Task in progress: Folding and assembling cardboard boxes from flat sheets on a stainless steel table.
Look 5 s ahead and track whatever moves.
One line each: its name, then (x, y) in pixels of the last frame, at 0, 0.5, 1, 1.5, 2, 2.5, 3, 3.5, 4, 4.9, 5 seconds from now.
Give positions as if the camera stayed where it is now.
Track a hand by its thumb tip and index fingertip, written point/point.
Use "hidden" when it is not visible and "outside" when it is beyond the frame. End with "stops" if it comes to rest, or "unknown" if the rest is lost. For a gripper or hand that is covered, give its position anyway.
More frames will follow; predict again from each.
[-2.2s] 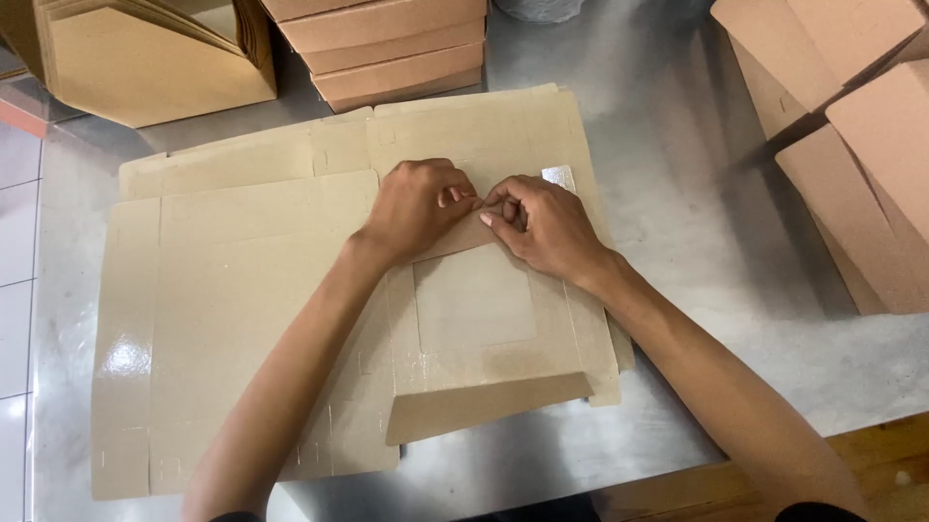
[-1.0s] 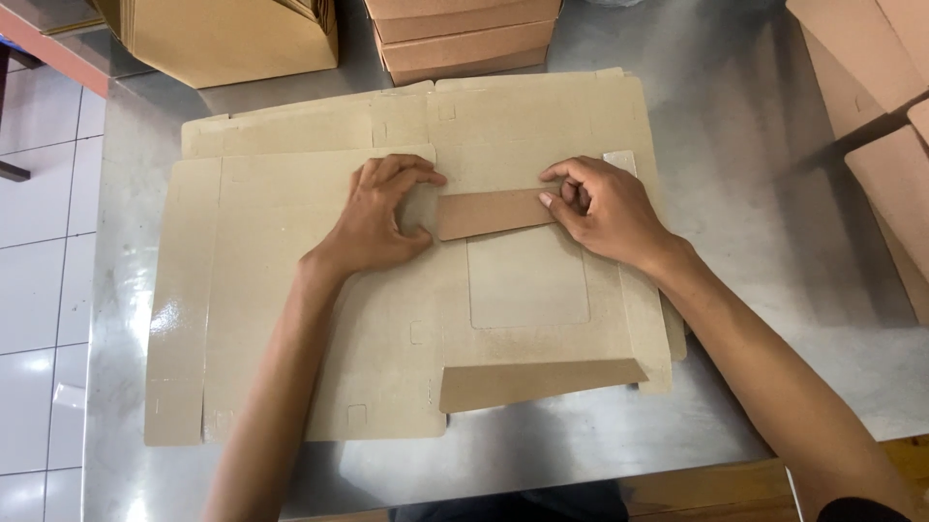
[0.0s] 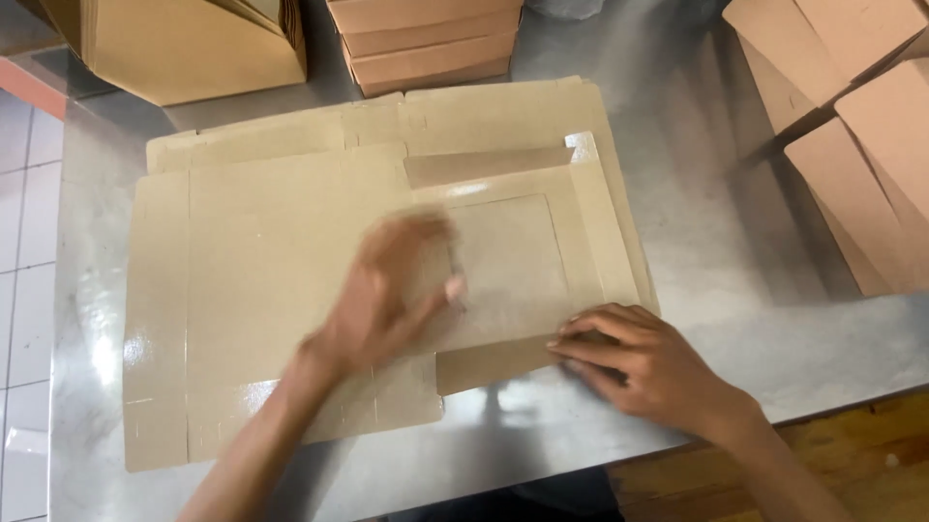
flat cardboard box blank with clear window: (385, 287) (377, 287) (300, 214) (313, 187) (356, 209) (361, 240) (375, 232) (365, 232) (365, 228) (367, 236) (371, 235)
left hand: (463, 291)/(451, 235) (441, 332)/(459, 313) (275, 78)/outside (407, 24)/outside (428, 81)/(401, 30) (472, 183)/(472, 118) (474, 339)/(467, 295) (455, 314)/(461, 295) (463, 311)/(463, 294) (534, 345)/(535, 279) (564, 350)/(539, 273)
right hand: (566, 368)/(546, 351) (662, 427)/(647, 413) (536, 275)/(552, 195) (493, 297)/(485, 303) (523, 275)/(519, 321) (528, 299)/(516, 331) (552, 333)/(535, 336) (559, 310)/(571, 284) (558, 309)/(545, 285) (559, 267)/(551, 249) (560, 265)/(552, 250)

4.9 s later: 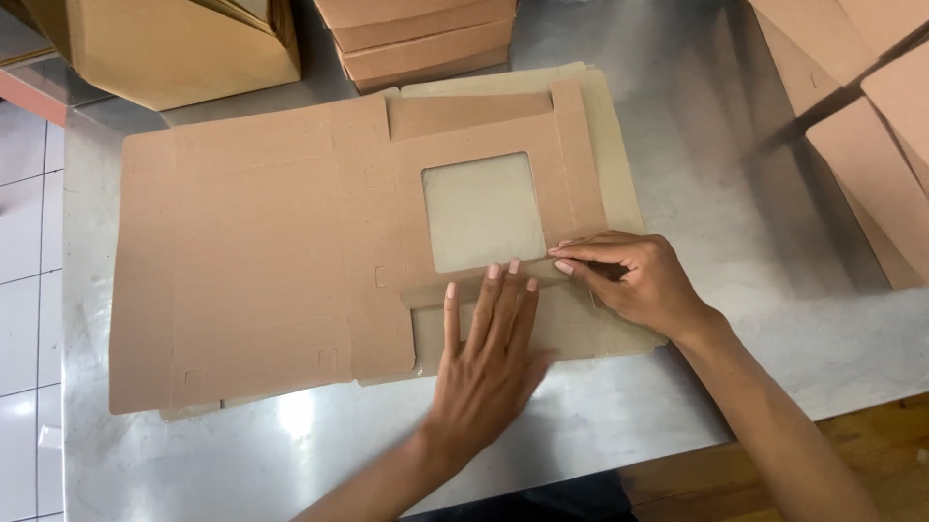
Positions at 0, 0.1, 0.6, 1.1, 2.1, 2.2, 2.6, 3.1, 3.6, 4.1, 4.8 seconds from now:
left hand: (537, 351)/(536, 283) (568, 357)/(540, 278) (571, 359)/(537, 261) (550, 371)/(509, 278) (504, 370)/(452, 294) (505, 370)/(453, 293) (501, 370)/(453, 293) (504, 374)/(454, 292) (527, 364)/(460, 287) (547, 375)/(506, 289) (512, 365)/(465, 292)
right hand: (561, 271)/(552, 252) (562, 269)/(554, 253) (564, 276)/(553, 270) (544, 297)/(536, 278) (475, 323)/(461, 270) (481, 321)/(469, 265) (511, 311)/(513, 243) (565, 303)/(575, 233) (590, 298)/(595, 244) (590, 300)/(594, 246) (584, 296)/(581, 251)

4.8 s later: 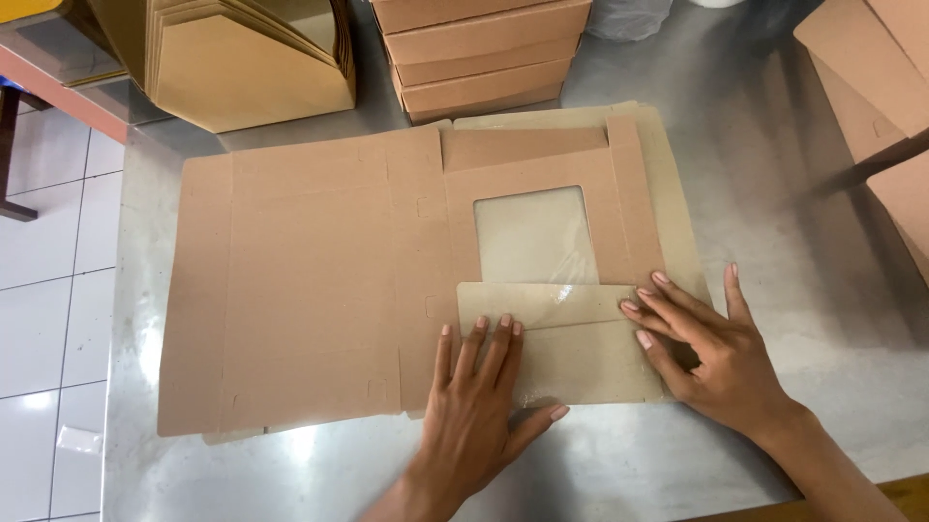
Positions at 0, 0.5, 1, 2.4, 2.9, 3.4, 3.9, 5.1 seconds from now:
left hand: (566, 406)/(519, 328) (509, 361)/(507, 327) (456, 190)/(459, 152) (531, 234)/(515, 178) (545, 240)/(514, 182) (553, 245)/(512, 181) (560, 245)/(523, 183) (573, 258)/(534, 194)
right hand: (641, 337)/(640, 292) (608, 208)/(597, 186) (570, 168)/(556, 121) (553, 200)/(542, 165) (549, 211)/(543, 173) (532, 166)/(578, 124) (580, 164)/(615, 116) (533, 170)/(563, 113)

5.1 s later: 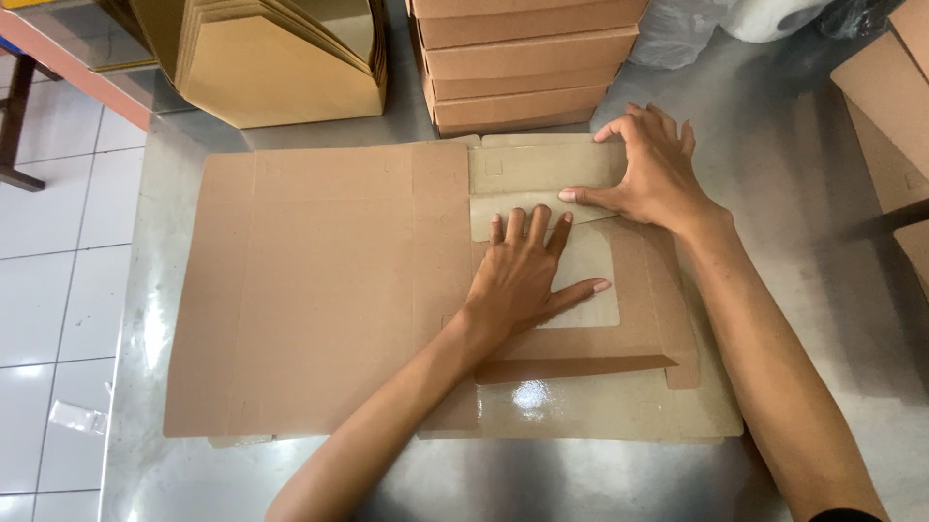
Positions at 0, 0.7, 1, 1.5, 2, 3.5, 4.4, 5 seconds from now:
right hand: (566, 198)/(600, 142) (527, 204)/(574, 151) (511, 210)/(549, 167) (487, 208)/(528, 164) (632, 183)/(672, 159) (517, 205)/(547, 160) (622, 188)/(630, 173) (594, 196)/(619, 165)

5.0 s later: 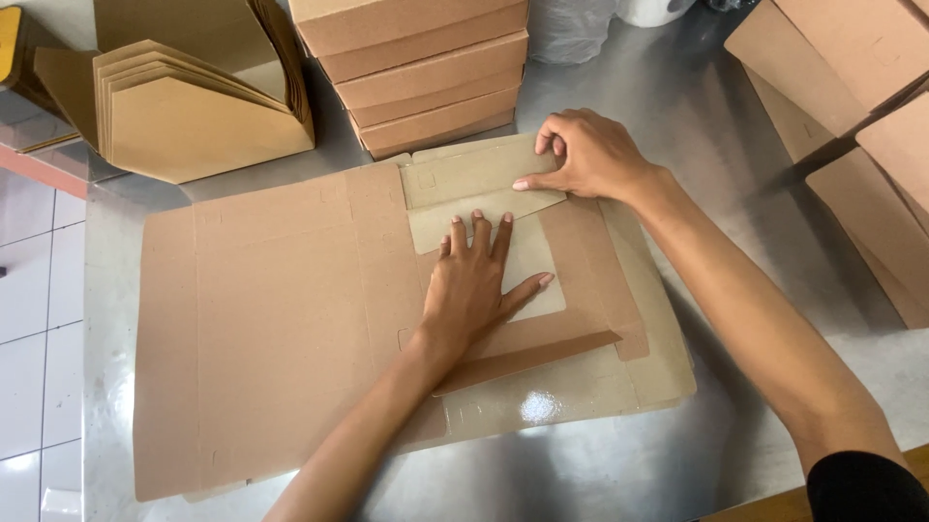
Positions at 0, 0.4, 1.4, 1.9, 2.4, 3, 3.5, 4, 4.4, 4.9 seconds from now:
flat cardboard box blank with clear window: (385, 307) (384, 306) (393, 310) (370, 317) (384, 416) (410, 337) (413, 339) (410, 333) stops
left hand: (547, 278)/(505, 219) (545, 278)/(503, 217) (465, 191)/(477, 184) (436, 113)/(467, 103) outside (486, 441)/(534, 428) (534, 379)/(542, 364) (563, 428)/(584, 394) (611, 484)/(598, 390) (600, 479)/(598, 387)
right hand: (524, 188)/(543, 155) (474, 201)/(492, 166) (550, 353)/(550, 346) (544, 386)/(540, 371) (548, 351)/(476, 340) (569, 224)/(560, 189) (637, 153)/(617, 149) (555, 237)/(542, 202) (553, 240)/(541, 202) (538, 236)/(530, 197)

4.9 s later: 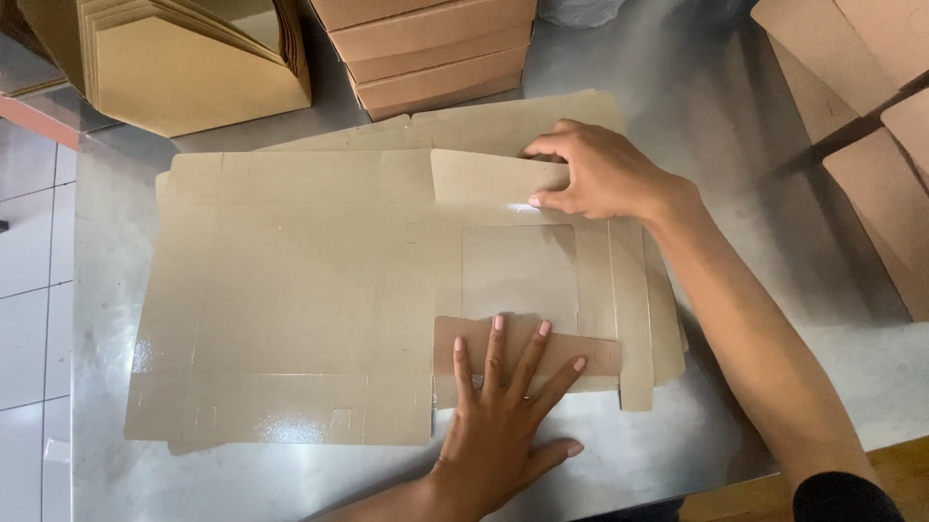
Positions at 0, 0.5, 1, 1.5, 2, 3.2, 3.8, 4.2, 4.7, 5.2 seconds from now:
flat cardboard box blank with clear window: (395, 290) (391, 290) (390, 294) (388, 299) (388, 297) (472, 264) (466, 253) (464, 244) (460, 246) (455, 249)
left hand: (582, 448)/(585, 356) (586, 450)/(583, 359) (591, 452)/(583, 362) (485, 401)/(517, 386) (476, 396)/(509, 400) (481, 402)/(467, 308) (461, 417)/(455, 314) (457, 412)/(453, 313) (459, 381)/(460, 360) (465, 390)/(459, 350)
right hand: (535, 202)/(530, 162) (510, 240)/(514, 193) (507, 271)/(514, 200) (534, 209)/(520, 179) (510, 199)/(506, 167) (613, 361)/(599, 315) (513, 348)/(535, 348) (510, 401)/(501, 344) (493, 386)/(490, 359) (491, 390)/(486, 361)

